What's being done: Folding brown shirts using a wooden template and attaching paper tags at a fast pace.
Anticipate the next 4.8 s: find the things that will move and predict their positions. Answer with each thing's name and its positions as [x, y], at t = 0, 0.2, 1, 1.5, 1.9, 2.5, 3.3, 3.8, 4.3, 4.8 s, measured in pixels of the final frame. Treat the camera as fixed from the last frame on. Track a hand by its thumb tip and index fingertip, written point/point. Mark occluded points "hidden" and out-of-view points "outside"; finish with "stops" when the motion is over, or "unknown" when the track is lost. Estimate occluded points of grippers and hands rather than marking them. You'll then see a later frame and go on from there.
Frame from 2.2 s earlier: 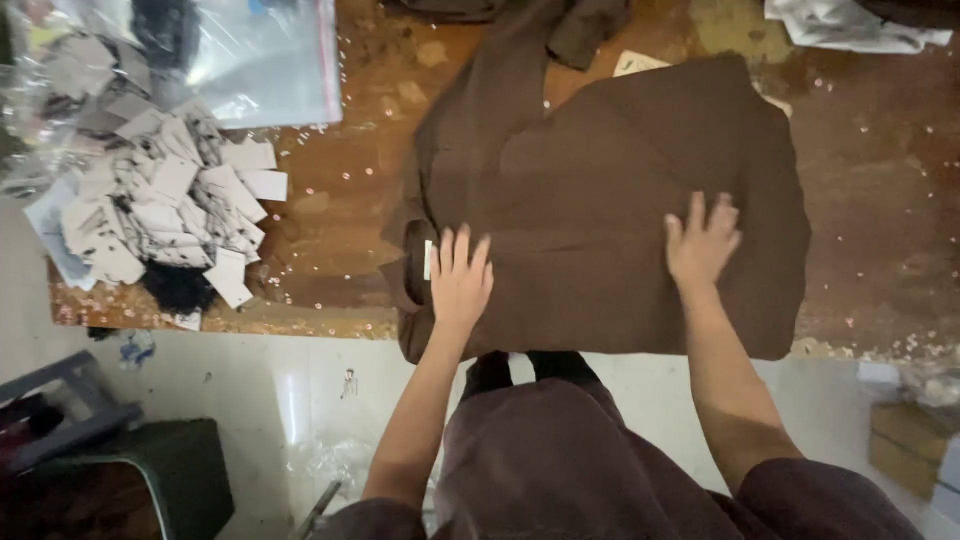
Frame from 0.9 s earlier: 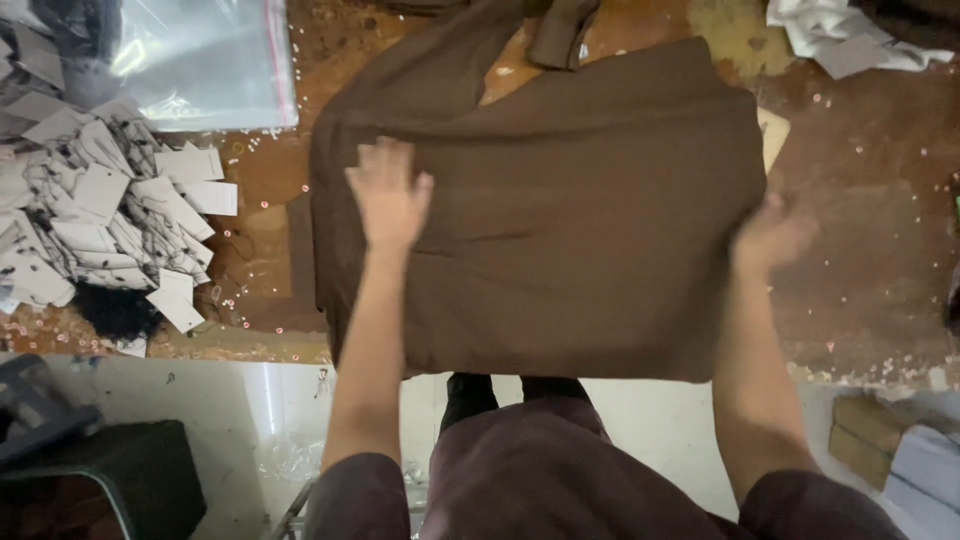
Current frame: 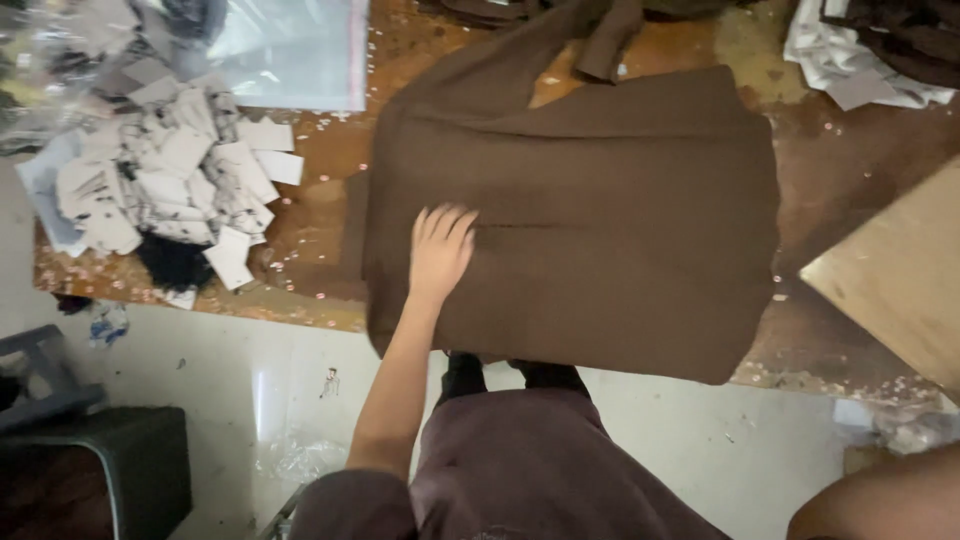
brown long-sleeved shirt: [570, 225] [570, 225] [570, 225] [558, 249] [572, 252] [576, 238] [556, 215] [584, 188] [582, 196] [558, 239]
square wooden folding board: [821, 230] [827, 243] [407, 240] [352, 241] stops
left hand: [473, 235]/[477, 214] [395, 307]/[392, 295] [315, 297]/[310, 283] [415, 375]/[405, 357] [378, 313]/[348, 281] [345, 333]/[321, 320] [423, 294]/[420, 274] [409, 187]/[400, 173] [425, 97]/[414, 92] [414, 232]/[402, 224]

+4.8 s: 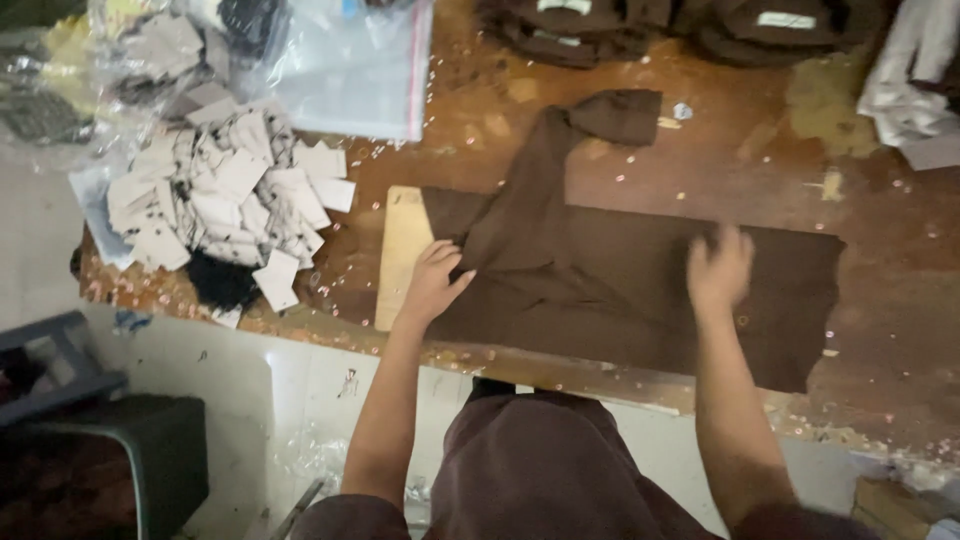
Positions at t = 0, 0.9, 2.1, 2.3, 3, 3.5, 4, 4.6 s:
brown long-sleeved shirt: [622, 293] [580, 368] [615, 324] [623, 314] [657, 324] [650, 317] [632, 320] [579, 311]
left hand: [474, 276]/[462, 266] [502, 308]/[527, 305] [575, 341]/[570, 305] [601, 333]/[582, 303] [756, 383]/[747, 352] [742, 368]/[753, 355] [783, 433]/[779, 385] [659, 375]/[655, 371]
right hand: [702, 248]/[727, 227] outside [581, 256]/[591, 224] [788, 292]/[816, 269] [758, 360]/[761, 346] [885, 326]/[891, 319] [814, 309]/[831, 277] [758, 324]/[736, 313]

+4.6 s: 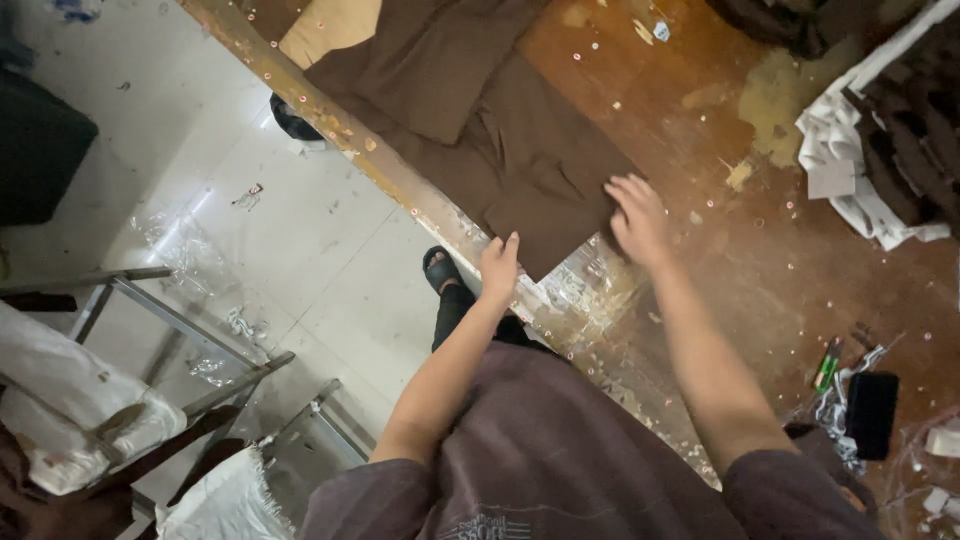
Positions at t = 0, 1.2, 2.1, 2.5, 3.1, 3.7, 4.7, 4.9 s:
brown long-sleeved shirt: [480, 135] [389, 39] [431, 94] [449, 100] [459, 76] [414, 30] outside outside
square wooden folding board: [330, 25] outside [475, 185] [498, 198] [619, 201] [635, 165] stops
left hand: [514, 236]/[514, 242] [293, 50]/[288, 68] [379, 179]/[380, 167] [402, 176]/[387, 164] [416, 155]/[402, 161] [355, 82]/[352, 88] outside outside
right hand: [617, 211]/[604, 188] outside [476, 74]/[464, 34] [530, 166]/[534, 170] [674, 250]/[676, 252] [464, 73]/[485, 79] outside outside

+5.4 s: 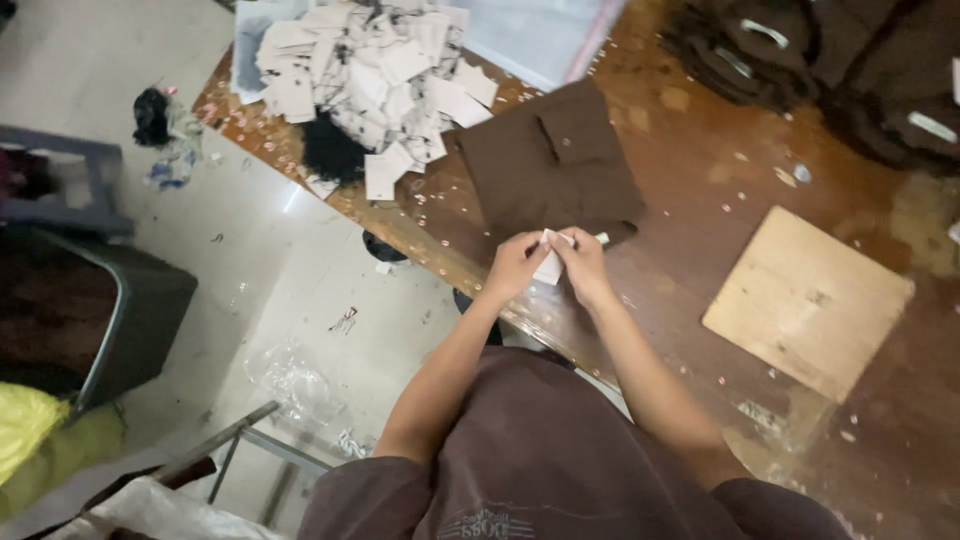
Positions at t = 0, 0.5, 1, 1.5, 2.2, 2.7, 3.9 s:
brown long-sleeved shirt: [547, 168] [547, 168] [550, 178] [566, 210] [574, 212] stops
white paper hang tag: [549, 264] [596, 320] [608, 304] [621, 289] [628, 295] [610, 312] [598, 304]
left hand: [550, 241]/[550, 235] [606, 314]/[602, 311] [569, 255]/[574, 250] [593, 291]/[594, 283] [576, 250]/[579, 248] [591, 271]/[595, 248] [595, 289]/[595, 275]
right hand: [552, 234]/[553, 236] [695, 269]/[684, 271] [619, 275]/[621, 265] [594, 286]/[590, 285] [598, 316]/[602, 301] [613, 304]/[613, 300] [607, 298]/[618, 295]

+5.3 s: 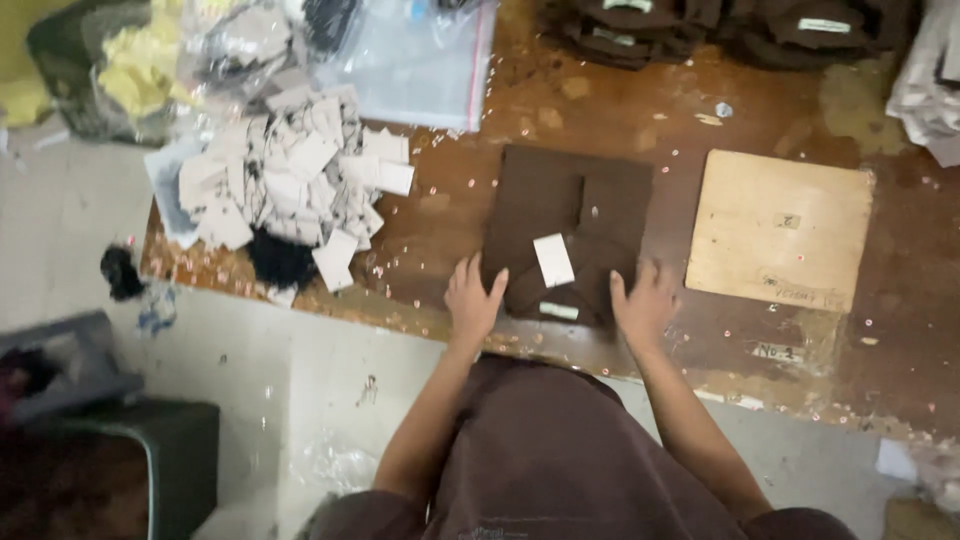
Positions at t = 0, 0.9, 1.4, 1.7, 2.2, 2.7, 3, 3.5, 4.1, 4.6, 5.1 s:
brown long-sleeved shirt: [567, 233] outside outside stops
white paper hang tag: [554, 260] [876, 27] outside outside outside outside outside outside outside outside hidden
brown long-sleeved shirt: hidden hidden hidden hidden outside outside outside outside outside [657, 519] [869, 527]
left hand: [510, 274]/[490, 255] [865, 21]/outside [763, 123]/[757, 95] [703, 336]/[715, 312] outside outside outside outside outside outside [762, 515]/[726, 501]
right hand: [613, 274]/[636, 266] outside [849, 127]/[850, 122] [689, 342]/[702, 324] outside outside outside outside outside outside outside

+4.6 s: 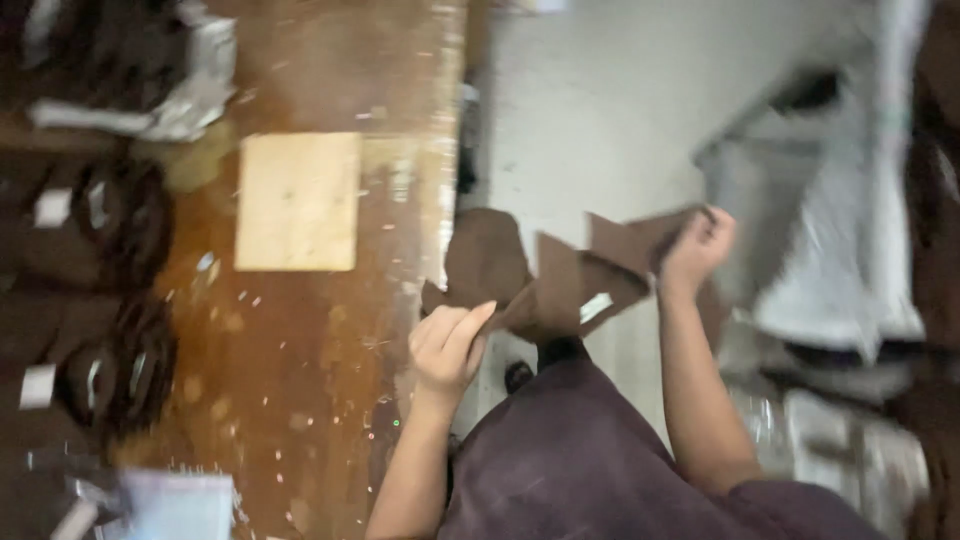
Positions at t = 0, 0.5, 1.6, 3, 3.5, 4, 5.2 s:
square wooden folding board: [298, 201] [298, 201] [298, 201] hidden [353, 275] [307, 436] [281, 442]
brown long-sleeved shirt: [547, 278] [504, 112] [378, 279] [318, 282] [322, 287] [322, 287] [317, 275]
left hand: [483, 312]/[490, 304] [442, 258]/[443, 283] [287, 395]/[265, 393] [300, 346]/[273, 344] [338, 506]/[331, 501] [338, 516]/[322, 527] [296, 475]/[278, 499]
right hand: [703, 214]/[707, 206] outside [312, 258]/[304, 227] unknown

